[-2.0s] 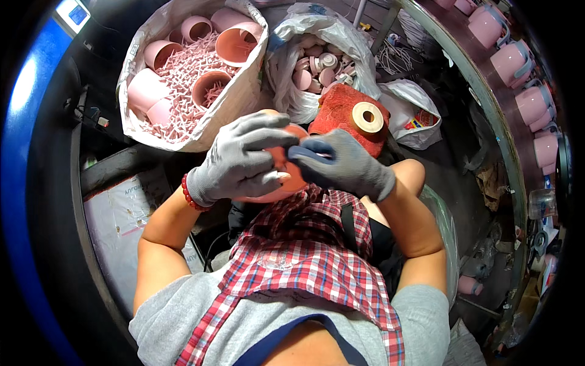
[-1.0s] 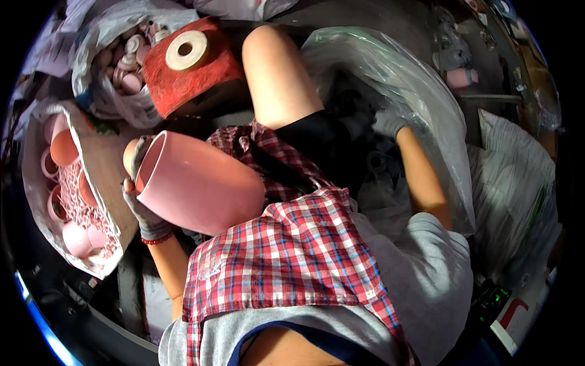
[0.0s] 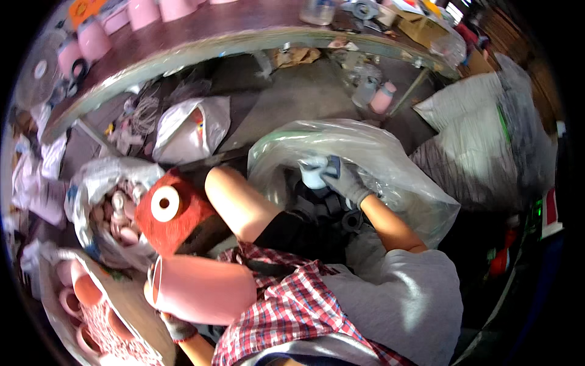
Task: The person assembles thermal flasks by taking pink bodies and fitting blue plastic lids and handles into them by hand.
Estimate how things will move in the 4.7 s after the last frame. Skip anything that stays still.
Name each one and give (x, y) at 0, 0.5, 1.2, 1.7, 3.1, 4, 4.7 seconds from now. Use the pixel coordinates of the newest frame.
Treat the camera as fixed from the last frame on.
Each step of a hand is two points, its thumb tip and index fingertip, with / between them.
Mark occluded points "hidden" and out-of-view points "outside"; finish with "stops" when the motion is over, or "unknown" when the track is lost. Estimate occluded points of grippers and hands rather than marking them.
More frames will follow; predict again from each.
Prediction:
pink flask body: (203, 289) (209, 301) (240, 302) (237, 302) (167, 235) (130, 239) (164, 138)
blue spout lid with handle: (314, 172) (188, 233) (201, 275) (205, 266) (139, 205) (91, 269) (124, 148)
cream tape roll: (165, 203) (165, 203) (165, 203) (165, 203) (70, 186) (169, 206) (169, 206)
left hand: (167, 307)/(165, 278) (219, 334)/(168, 264) (221, 325)/(197, 258) (216, 319)/(189, 254) (161, 220)/(113, 204) (101, 276)/(96, 263) (143, 219)/(137, 230)
right hand: (324, 179)/(333, 159) (200, 222)/(191, 182) (213, 261)/(182, 232) (222, 247)/(188, 229) (115, 201)/(88, 172) (153, 193)/(145, 183) (189, 118)/(186, 114)

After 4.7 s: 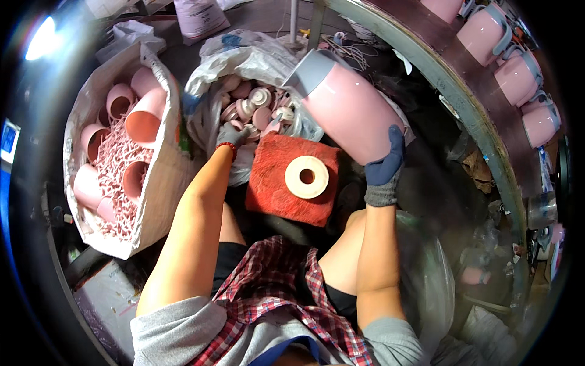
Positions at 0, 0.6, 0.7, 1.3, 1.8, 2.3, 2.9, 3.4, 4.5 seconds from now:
pink flask body: (352, 112) (332, 121) (319, 132) (291, 212) (258, 276) (280, 228) (245, 349) (276, 231) (311, 189)
blue spout lid with handle: (309, 73) (268, 108) (254, 130) (216, 214) (185, 264) (201, 217) (169, 311) (192, 212) (205, 142)
pink and white screw stopper: hidden (236, 118) (233, 127) (210, 207) (193, 234) (176, 214) (187, 245) (143, 231) (172, 149)
left hand: (249, 129)/(233, 128) (224, 110)/(235, 111) (214, 117)/(232, 114) (193, 177)/(221, 176) (189, 196)/(215, 198) (174, 222)/(163, 184) (182, 234)/(213, 219) (146, 253)/(133, 201) (152, 134)/(178, 120)
right hand: (392, 129)/(388, 117) (372, 131)/(370, 122) (362, 136)/(361, 127) (368, 209)/(371, 197) (339, 269)/(347, 256) (352, 218)/(357, 194) (318, 320)/(328, 314) (338, 219)/(357, 201) (262, 231)/(250, 194)

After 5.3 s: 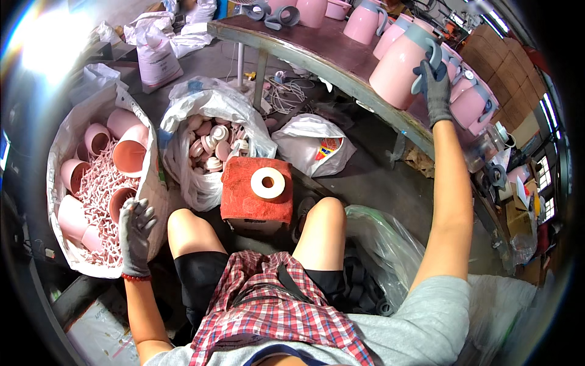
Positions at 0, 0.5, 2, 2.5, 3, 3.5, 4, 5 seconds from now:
pink flask body: (398, 71) (375, 55) stops
blue spout lid with handle: (423, 39) (390, 30) stops
pink flask body: hidden hidden (105, 285) (103, 303) (159, 317) (210, 302) (201, 312) (197, 295)
pink plastic sprue: hidden hidden hidden (104, 309) (146, 301) (234, 268) (208, 317) hidden
left hand: (124, 210)/(132, 202) (103, 253)/(100, 250) (113, 315)/(101, 310) (93, 309)/(87, 302) (128, 289)/(132, 276) (189, 295)/(191, 295) (180, 290)/(185, 284) (161, 260)/(167, 265)
right hand: (417, 61)/(420, 56) (336, 94)/(340, 77) (303, 154)/(295, 150) (281, 159)/(270, 153) (164, 312)/(144, 282) (242, 261)/(242, 255) (211, 303)/(205, 294) (304, 134)/(305, 117)

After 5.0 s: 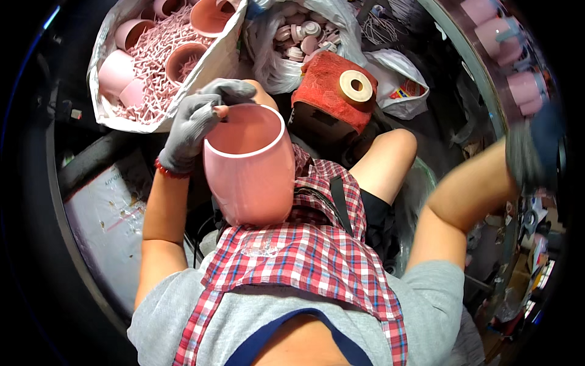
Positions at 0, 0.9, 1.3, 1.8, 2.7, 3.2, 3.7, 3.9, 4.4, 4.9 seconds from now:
pink flask body: (250, 165) (264, 163) (260, 156) (296, 156) (323, 191) (340, 178) (322, 202) (321, 205) (317, 210) (320, 206)
blue spout lid with handle: hidden hidden hidden hidden (386, 138) (413, 126) (377, 158) (375, 157) (360, 159) (341, 144)
left hand: (225, 109)/(226, 120) (226, 127)/(240, 111) (226, 141)/(239, 93) (259, 201)/(286, 83) (328, 110)/(364, 119) (312, 195)/(342, 103) (287, 206)/(342, 132) (284, 208)/(344, 139) (268, 204)/(342, 151) (313, 180)/(339, 93)
right hand: (439, 47)/(440, 35) (408, 226)/(403, 223) (357, 234)/(363, 230) (358, 226)/(365, 226) (438, 145)/(422, 102) (460, 148)/(451, 111) (424, 183)/(417, 134) (413, 185)/(417, 135) (390, 189)/(403, 139) (372, 171)/(376, 121)

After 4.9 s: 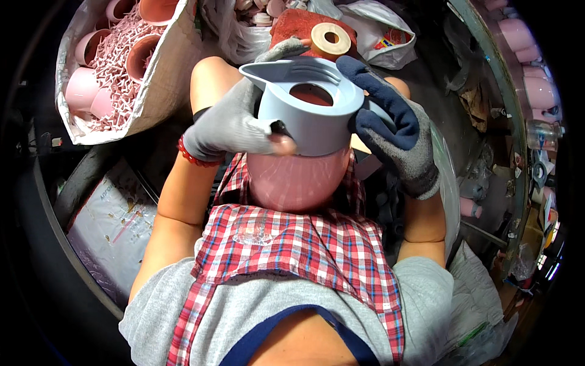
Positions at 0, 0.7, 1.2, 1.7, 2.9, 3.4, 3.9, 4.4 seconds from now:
cream tape roll: (331, 38) (328, 39) outside (365, 15) (347, 44) stops
pink flask body: (297, 178) (286, 37) (300, 41) (260, 43) outside (374, 1) outside (358, 5)
blue spout lid with handle: (309, 103) outside (288, 14) (222, 15) outside outside outside (275, 3)
pink and white screw stopper: hidden hidden hidden hidden hidden hidden (276, 5) (252, 3)
left hand: (276, 151)/(301, 50) (290, 27)/outside (314, 30)/outside (247, 29)/(226, 8) (290, 30)/(287, 24) (286, 37)/(280, 36) outside/(281, 3) outside
right hand: (351, 128)/(347, 71) (322, 44)/(337, 20) outside (349, 13)/outside (426, 21)/(413, 19) (398, 22)/(393, 19) (407, 16)/(398, 15) (394, 34)/(394, 27)

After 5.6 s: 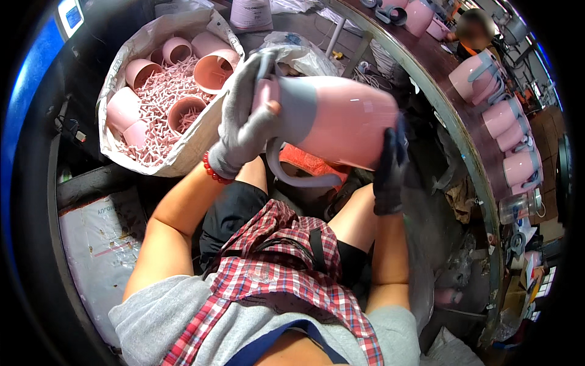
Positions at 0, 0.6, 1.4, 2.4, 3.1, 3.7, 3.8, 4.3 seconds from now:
pink flask body: (353, 121) (296, 186) (487, 99) (490, 96) stops
blue spout lid with handle: (294, 110) (301, 150) (514, 79) (509, 83) (509, 83) (509, 83) (509, 83) hidden
pink and white screw stopper: (265, 96) (277, 120) (511, 62) hidden hidden hidden hidden hidden
pink flask body: hidden hidden (118, 212) (118, 212) (118, 212) (129, 221) (127, 226) (91, 199)
left hand: (279, 108)/(277, 67) (287, 140)/(311, 96) (221, 189)/(219, 186) (226, 196)/(222, 195) (167, 130)/(164, 124) (119, 211)/(106, 201) (119, 213)/(109, 208) (59, 209)/(65, 203)
right hand: (384, 134)/(392, 118) (350, 175)/(339, 156) (512, 86)/(510, 91) (462, 94)/(459, 87) (453, 81)/(462, 73) (415, 126)/(415, 115) (396, 128)/(394, 116) (277, 192)/(274, 192)

